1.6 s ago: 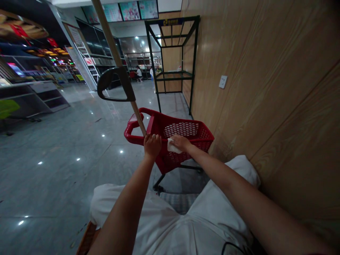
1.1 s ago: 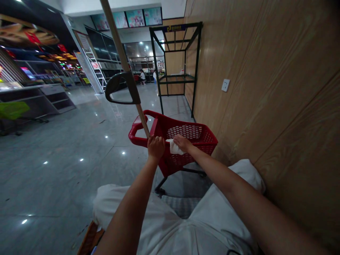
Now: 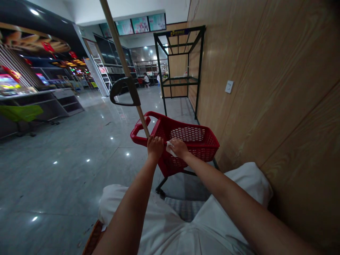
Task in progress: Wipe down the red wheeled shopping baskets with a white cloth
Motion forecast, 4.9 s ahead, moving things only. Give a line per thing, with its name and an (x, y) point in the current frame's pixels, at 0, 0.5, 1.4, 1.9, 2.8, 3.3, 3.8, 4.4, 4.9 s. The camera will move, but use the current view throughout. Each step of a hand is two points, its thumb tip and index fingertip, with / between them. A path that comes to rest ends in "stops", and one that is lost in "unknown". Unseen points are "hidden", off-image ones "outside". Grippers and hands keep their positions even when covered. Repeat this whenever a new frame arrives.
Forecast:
white cloth: (171, 149) (184, 152) (173, 152) (191, 155) (171, 152) (188, 155) (173, 155) (170, 154) (176, 155)
left hand: (162, 140)/(162, 142) (167, 144)/(167, 146) (170, 146)/(168, 148) (172, 146)/(170, 148) (164, 142)/(163, 146) stops
right hand: (169, 145)/(169, 143) (180, 148)/(181, 147) (172, 149)/(171, 146) (188, 151)/(189, 150) (171, 149)/(169, 146) (186, 152)/(186, 150) (171, 152)/(170, 149) (167, 150)/(166, 149) (174, 151)/(173, 148)

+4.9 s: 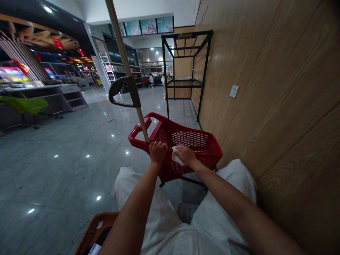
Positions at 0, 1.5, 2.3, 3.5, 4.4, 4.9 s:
red wheeled shopping basket: (176, 146) (176, 146) (176, 145) (171, 140) (168, 141) (168, 139)
white cloth: (177, 156) (172, 155) (187, 157) (190, 155) (193, 159) (193, 156)
left hand: (166, 144)/(165, 148) (167, 143)/(166, 148) (167, 144)/(166, 148) (189, 148)/(187, 150) (188, 156)/(187, 160) (180, 155)/(178, 159)
right hand: (175, 152)/(174, 149) (171, 150)/(171, 149) (185, 154)/(184, 151) (189, 152)/(188, 149) (200, 164)/(193, 162) (196, 158)/(191, 157)

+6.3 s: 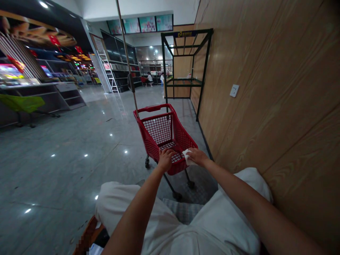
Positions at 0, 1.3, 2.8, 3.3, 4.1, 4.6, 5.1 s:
red wheeled shopping basket: (166, 138) (175, 136) (179, 137) (178, 137) (181, 136) stops
white cloth: (188, 157) (178, 161) (195, 158) (196, 158) (197, 158) (186, 157) (192, 158)
left hand: (169, 159)/(177, 153) (174, 161)/(176, 156) (179, 164)/(180, 159) (179, 164)/(179, 160) (177, 162)/(179, 158) (178, 159)/(179, 159) (178, 161)/(180, 159)
right hand: (189, 158)/(185, 155) (179, 163)/(175, 158) (194, 160)/(191, 156) (196, 159)/(194, 155) (198, 159)/(195, 155) (186, 159)/(184, 155) (192, 159)/(189, 156)

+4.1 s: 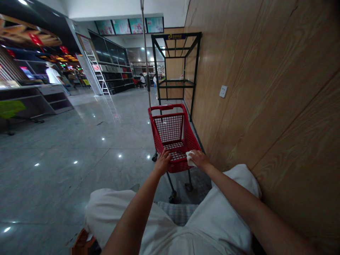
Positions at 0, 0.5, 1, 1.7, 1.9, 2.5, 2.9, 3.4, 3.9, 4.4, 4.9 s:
red wheeled shopping basket: (173, 137) (175, 136) (174, 136) (174, 137) (175, 137) (172, 138) (172, 140) (174, 141) (176, 139) (182, 139) (186, 139)
white cloth: (190, 158) (180, 158) (185, 158) (179, 158) (178, 160) (177, 161) (179, 149) (181, 149) (167, 151) (175, 147) (190, 143)
left hand: (171, 164)/(172, 160) (172, 160)/(173, 160) (171, 163)/(174, 161) (172, 166)/(174, 161) (170, 166)/(172, 161) (156, 161)/(157, 159) (144, 158)/(151, 154) (174, 164)/(171, 166) (166, 159)/(165, 155) (165, 161)/(163, 153) (163, 161)/(162, 153)
right hand: (191, 159)/(188, 155) (179, 160)/(177, 156) (185, 160)/(182, 156) (181, 162)/(177, 157) (181, 162)/(176, 158) (178, 161)/(174, 159) (182, 152)/(177, 151) (184, 151)/(179, 150) (169, 154)/(165, 152) (176, 148)/(172, 147) (190, 144)/(187, 140)

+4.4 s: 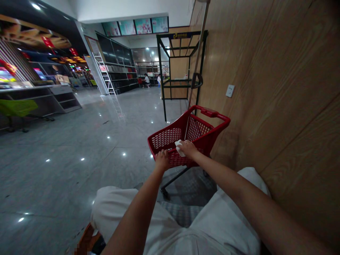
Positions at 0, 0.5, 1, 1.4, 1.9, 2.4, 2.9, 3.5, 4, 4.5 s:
red wheeled shopping basket: (186, 139) (191, 139) (194, 140) (195, 141) (194, 142) (196, 142) (194, 142) stops
white cloth: (180, 147) (195, 144) (173, 153) (192, 148) (195, 147) (171, 152) (206, 143) (185, 150) (180, 153) (201, 147)
left hand: (170, 160)/(167, 153) (168, 161)/(167, 152) (168, 161)/(168, 152) (169, 160)/(169, 153) (167, 161)/(166, 153) (169, 162)/(168, 154) (166, 161)/(166, 154) (164, 162)/(165, 155) (167, 163)/(166, 154) (162, 160)/(162, 153)
right hand: (180, 148)/(177, 146) (195, 145)/(192, 140) (173, 154)/(171, 150) (191, 149)/(189, 145) (196, 147)/(193, 143) (171, 157)/(170, 152) (206, 146)/(204, 142) (188, 150)/(185, 147) (180, 154)/(179, 150) (204, 147)/(198, 145)

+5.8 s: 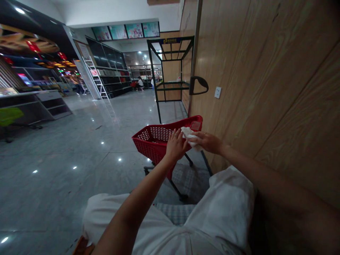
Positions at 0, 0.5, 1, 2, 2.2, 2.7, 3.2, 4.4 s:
red wheeled shopping basket: (166, 142) (165, 143) (164, 143) (157, 145) (156, 145) (156, 145) (155, 144) (165, 147)
white cloth: (190, 137) (192, 130) (191, 127) (182, 131) (174, 137) (173, 137) (187, 137) (165, 146)
left hand: (187, 141)/(184, 132) (193, 143)/(188, 144) (181, 150)/(178, 145) (170, 136)/(169, 133) (169, 136)/(167, 135) (170, 136)/(170, 134) (157, 139)/(159, 135) (163, 147)/(162, 150)
right hand: (197, 142)/(189, 140) (197, 134)/(190, 132) (195, 132)/(187, 129) (185, 134)/(181, 134) (176, 138)/(170, 135) (173, 142)/(169, 135) (192, 141)/(185, 137) (164, 146)/(159, 144)

